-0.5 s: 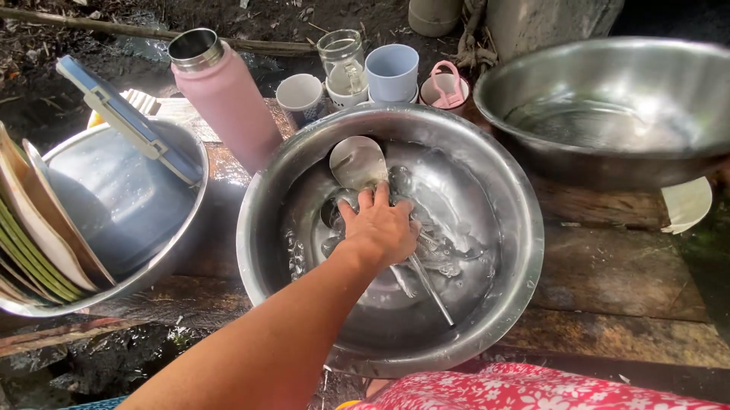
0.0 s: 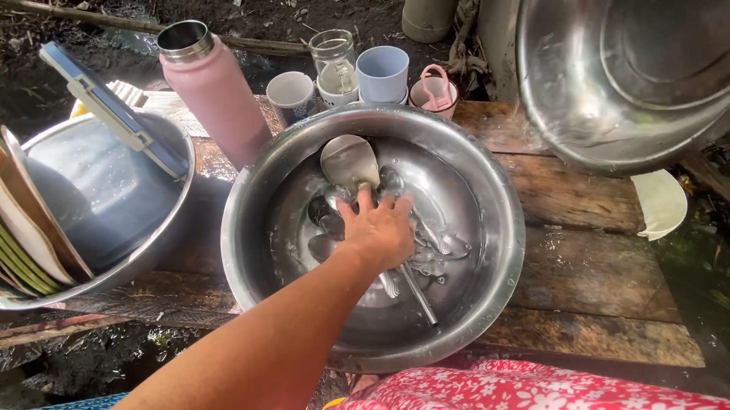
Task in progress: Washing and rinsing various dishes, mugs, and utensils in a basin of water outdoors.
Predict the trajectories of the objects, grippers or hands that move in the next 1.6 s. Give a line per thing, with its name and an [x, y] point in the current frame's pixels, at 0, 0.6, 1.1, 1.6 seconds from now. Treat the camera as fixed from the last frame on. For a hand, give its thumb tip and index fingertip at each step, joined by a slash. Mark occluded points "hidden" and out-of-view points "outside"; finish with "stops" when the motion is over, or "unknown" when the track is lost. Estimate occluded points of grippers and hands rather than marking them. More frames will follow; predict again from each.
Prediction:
empty stainless steel basin: hidden [607, 127] [591, 126] [591, 126]
left hand: [408, 224]/[405, 199] [413, 220]/[405, 213] [400, 217]/[384, 187] [398, 213]/[385, 203]

